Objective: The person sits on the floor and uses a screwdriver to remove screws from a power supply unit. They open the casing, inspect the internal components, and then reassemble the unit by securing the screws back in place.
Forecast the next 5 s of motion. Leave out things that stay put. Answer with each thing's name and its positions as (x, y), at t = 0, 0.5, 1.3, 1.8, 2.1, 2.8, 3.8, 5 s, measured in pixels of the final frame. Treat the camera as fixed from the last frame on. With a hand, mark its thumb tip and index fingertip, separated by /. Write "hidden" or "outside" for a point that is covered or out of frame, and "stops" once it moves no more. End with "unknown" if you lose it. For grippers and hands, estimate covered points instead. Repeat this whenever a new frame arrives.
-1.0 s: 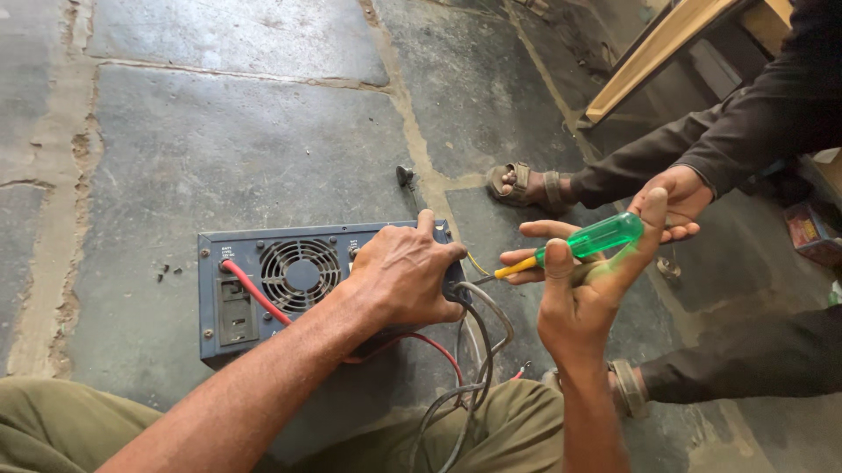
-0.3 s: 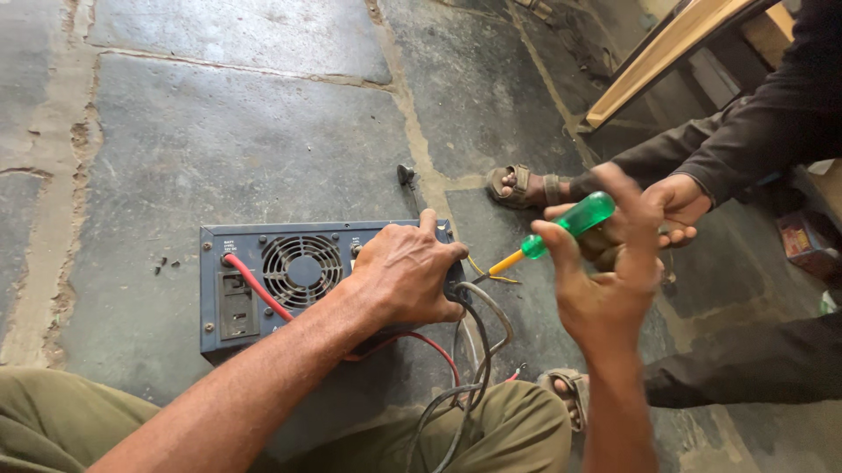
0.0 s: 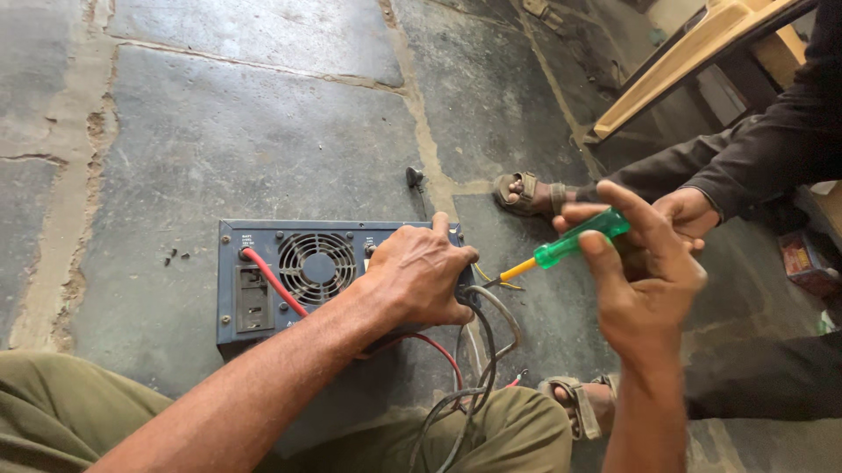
green-handled screwdriver with yellow shaft: (555, 251) (561, 253) (554, 249) (547, 250) (549, 247) (539, 253) (528, 271) hidden
left hand: (462, 319)/(463, 261) (463, 318)/(461, 261) (462, 316)/(461, 261) (462, 317)/(461, 262) (463, 319)/(463, 261) (465, 324)/(467, 263) (460, 331)/(467, 270) (413, 372)/(421, 340)
right hand: (568, 231)/(604, 182) (588, 226)/(608, 194) (568, 219)/(607, 176) (569, 228)/(599, 179) (565, 228)/(604, 180) (545, 227)/(577, 185) (638, 209)/(567, 229) (475, 415)/(473, 404)

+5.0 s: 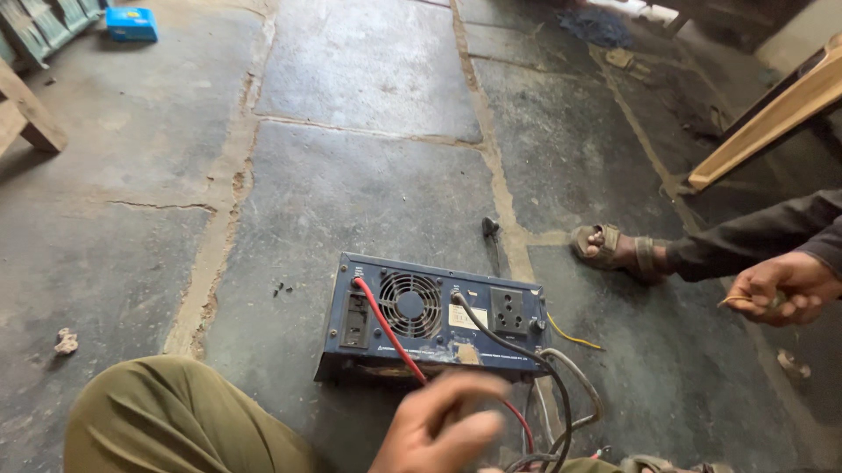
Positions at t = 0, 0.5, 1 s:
left hand: (484, 424)/(493, 392) (441, 452)/(446, 462) (431, 436)/(414, 399)

